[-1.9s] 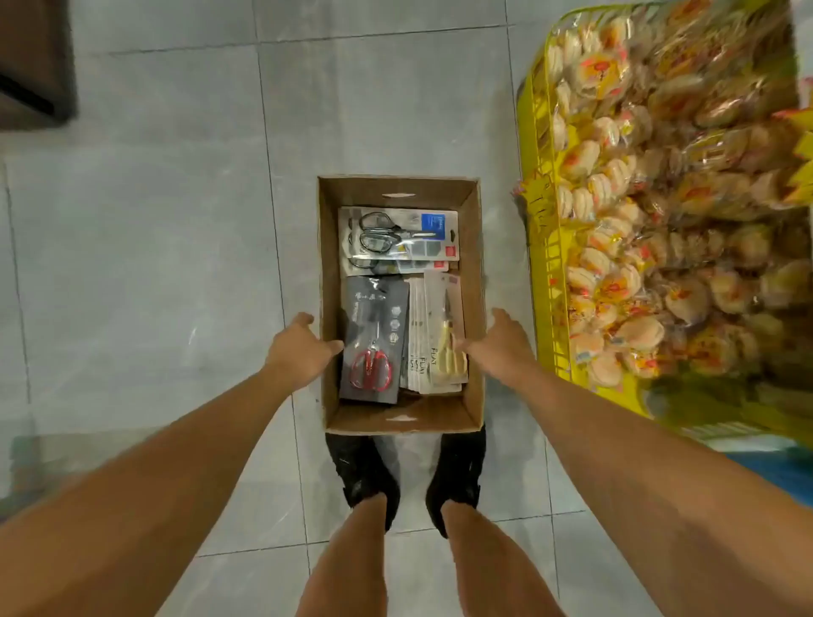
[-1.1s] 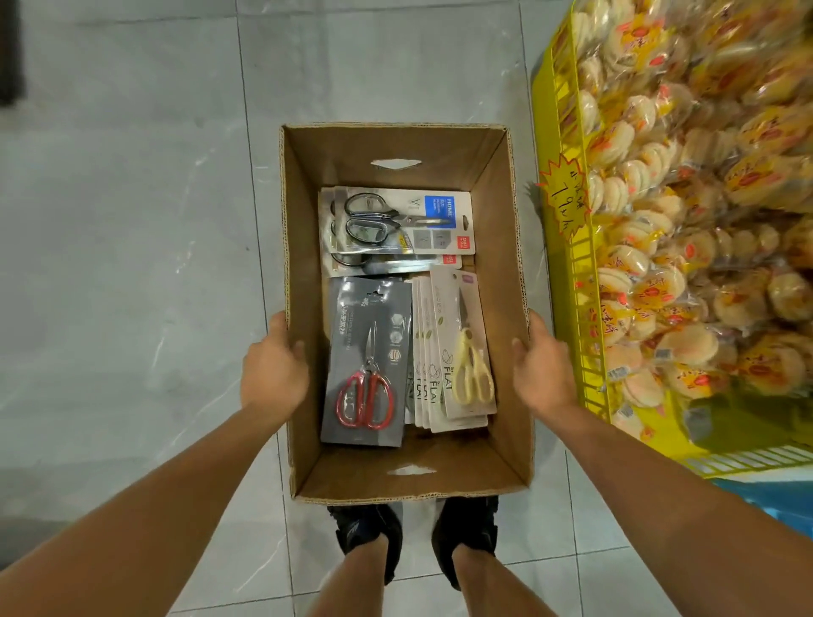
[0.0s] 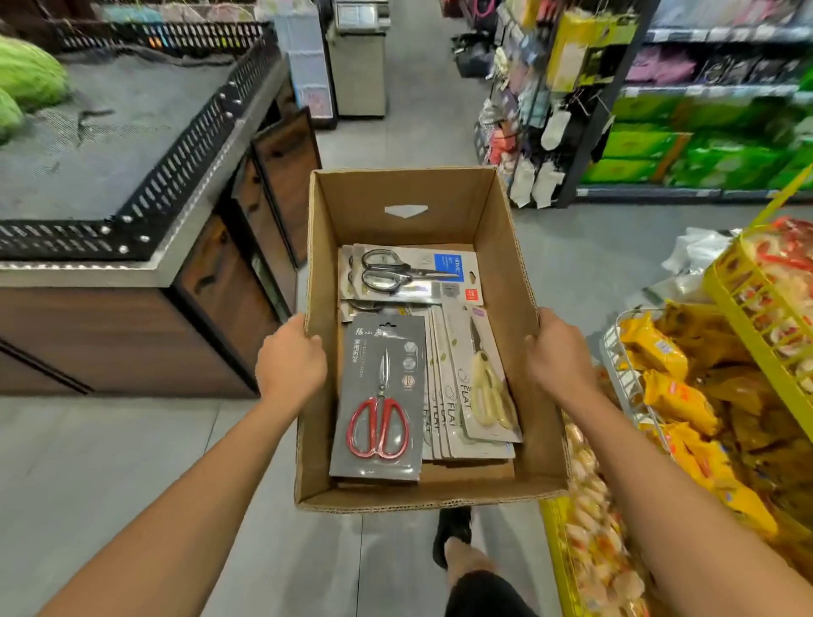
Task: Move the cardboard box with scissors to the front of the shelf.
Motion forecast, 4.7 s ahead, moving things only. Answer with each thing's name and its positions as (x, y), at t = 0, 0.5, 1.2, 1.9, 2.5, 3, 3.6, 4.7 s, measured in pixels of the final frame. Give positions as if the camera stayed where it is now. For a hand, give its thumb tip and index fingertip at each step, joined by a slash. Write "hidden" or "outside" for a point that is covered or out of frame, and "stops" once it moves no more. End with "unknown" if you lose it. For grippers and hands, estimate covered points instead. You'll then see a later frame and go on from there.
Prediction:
cardboard box: (419, 341) (422, 201) (383, 89) (401, 27) outside outside outside outside
left hand: (309, 334)/(316, 336) (340, 188)/(347, 187) (332, 71)/(337, 73) (363, 17)/(364, 20) outside outside outside outside
right hand: (536, 331)/(530, 323) (500, 173)/(499, 178) (437, 75)/(435, 80) (438, 12)/(437, 16) outside outside outside outside

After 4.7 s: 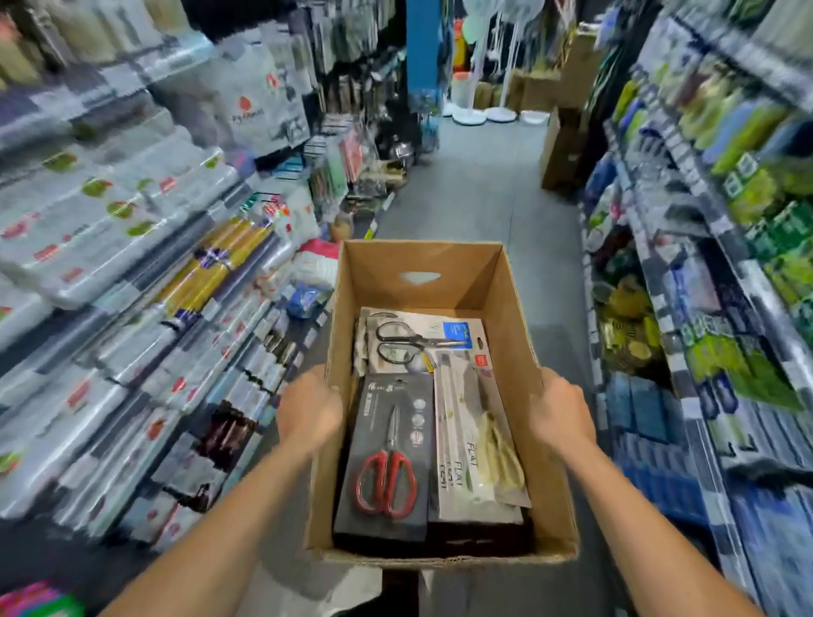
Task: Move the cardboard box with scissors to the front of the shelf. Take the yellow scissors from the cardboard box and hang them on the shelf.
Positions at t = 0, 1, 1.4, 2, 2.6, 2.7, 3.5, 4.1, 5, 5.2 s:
cardboard box: (433, 402) (438, 207) (411, 227) (405, 267) stops
packaged yellow scissors: (486, 429) (486, 429) (486, 429) (486, 429) (486, 429) (486, 429) (421, 284) (427, 293) (404, 252) (389, 201)
packaged green scissors: hidden hidden hidden hidden hidden hidden hidden (425, 289) (416, 238) (401, 186)
left hand: (329, 386)/(334, 379) (402, 232)/(402, 234) (397, 256)/(391, 259) (405, 296)/(398, 298) (413, 300)/(402, 303) (414, 288)/(402, 290) (424, 285)/(423, 288) (429, 296)/(427, 295) (405, 258)/(407, 252) (385, 205)/(391, 204)
right hand: (542, 390)/(533, 388) (474, 192)/(466, 192) (435, 209)/(429, 213) (422, 251)/(417, 253) (426, 261)/(421, 264) (426, 257)/(421, 260) (442, 261)/(439, 265) (429, 293)/(429, 285) (417, 231)/(419, 235) (402, 181)/(404, 185)

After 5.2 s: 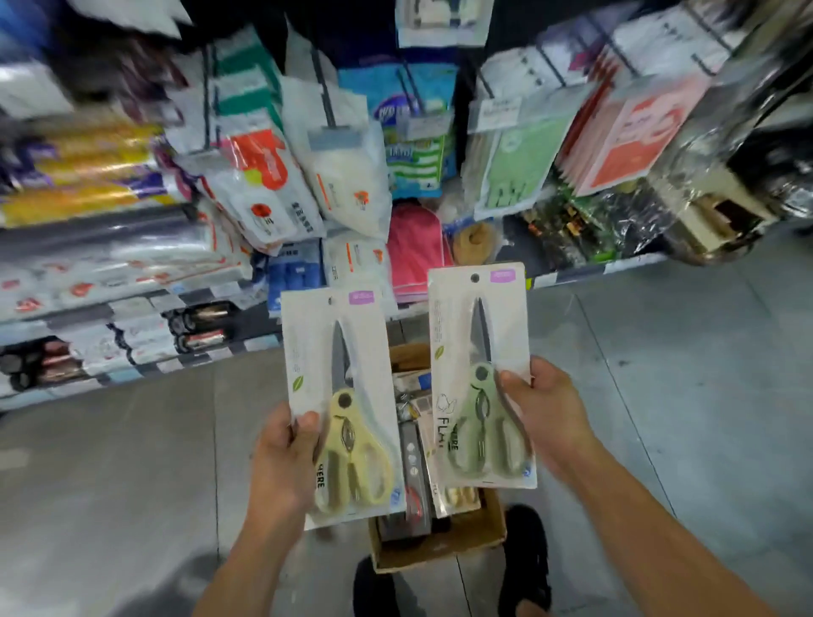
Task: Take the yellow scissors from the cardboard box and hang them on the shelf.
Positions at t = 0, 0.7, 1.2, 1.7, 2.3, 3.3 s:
packaged yellow scissors: (343, 405) outside hidden outside outside outside
packaged green scissors: (481, 375) hidden hidden hidden hidden outside

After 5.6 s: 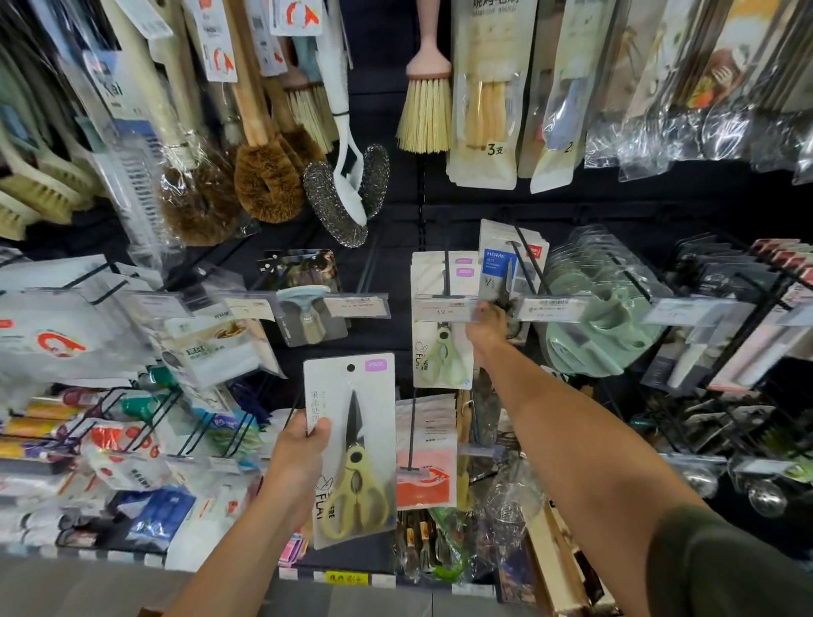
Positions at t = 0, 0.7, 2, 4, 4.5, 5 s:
packaged yellow scissors: (353, 450) (393, 443) (446, 386) (447, 330) (456, 321) (456, 321)
packaged green scissors: (445, 331) (418, 319) (418, 319) hidden hidden hidden
left hand: (325, 417)/(335, 403) (363, 407)/(370, 399) (416, 355)/(428, 344) (422, 310)/(421, 310) (418, 465)/(419, 474) outside
right hand: (472, 312)/(477, 308) (487, 381)/(491, 389) (521, 506)/(531, 498) (543, 505)/(553, 516) (511, 565)/(519, 564) outside

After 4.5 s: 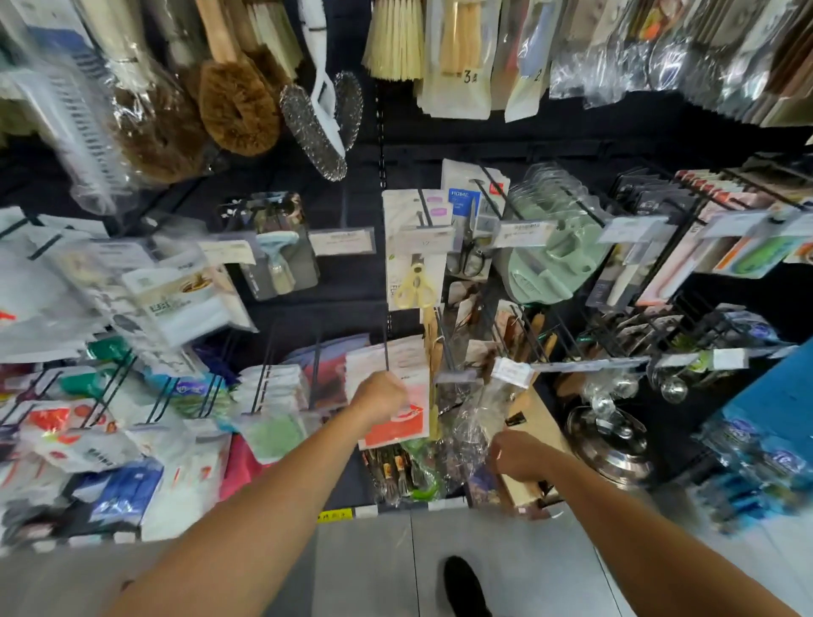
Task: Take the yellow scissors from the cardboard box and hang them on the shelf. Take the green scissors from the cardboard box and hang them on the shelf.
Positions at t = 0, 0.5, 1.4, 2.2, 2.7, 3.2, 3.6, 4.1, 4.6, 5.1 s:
left hand: (408, 394)/(409, 401) outside outside outside outside outside outside outside outside outside
right hand: (494, 463)/(498, 463) outside outside outside outside outside outside outside outside outside

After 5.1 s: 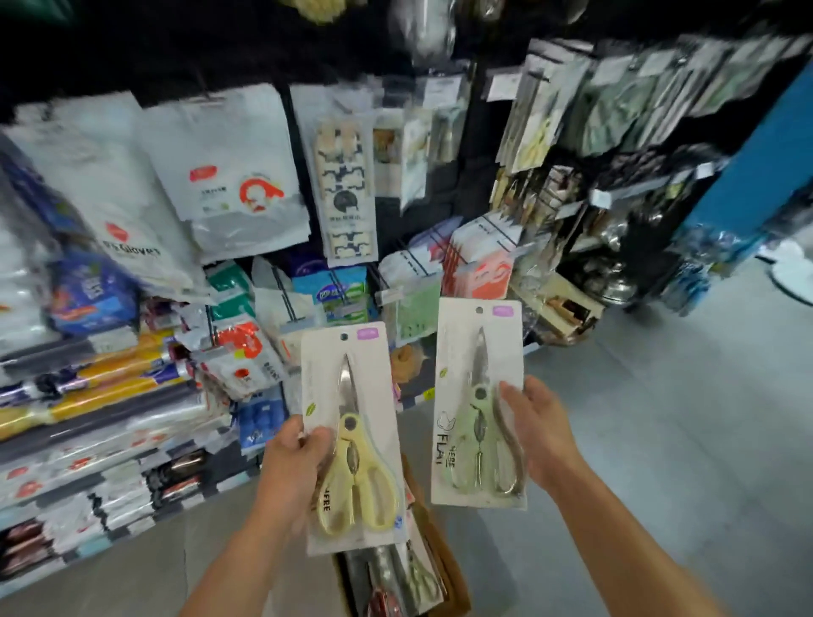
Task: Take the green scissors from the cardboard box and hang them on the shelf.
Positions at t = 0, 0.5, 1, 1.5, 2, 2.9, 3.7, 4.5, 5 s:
packaged yellow scissors: (352, 435) (552, 387) (685, 356) (631, 254) (597, 208) (577, 180) (570, 184) (569, 190) (577, 170)
packaged green scissors: (479, 401) (747, 391) outside (786, 232) (687, 167) (638, 115) (621, 118) (578, 106) (577, 84)
left hand: (331, 428)/(333, 426) (535, 367)/(539, 358) (679, 325)/(678, 310) (620, 230)/(623, 222) (583, 186)/(587, 186) (558, 165)/(566, 157) (554, 165)/(555, 159) (551, 173)/(557, 161) (564, 150)/(565, 151)
right hand: (501, 382)/(494, 385) (722, 361)/(713, 344) outside (762, 206)/(753, 205) (670, 147)/(660, 155) (618, 107)/(622, 105) (603, 106)/(607, 104) (577, 96)/(567, 109) (629, 201)/(625, 209)

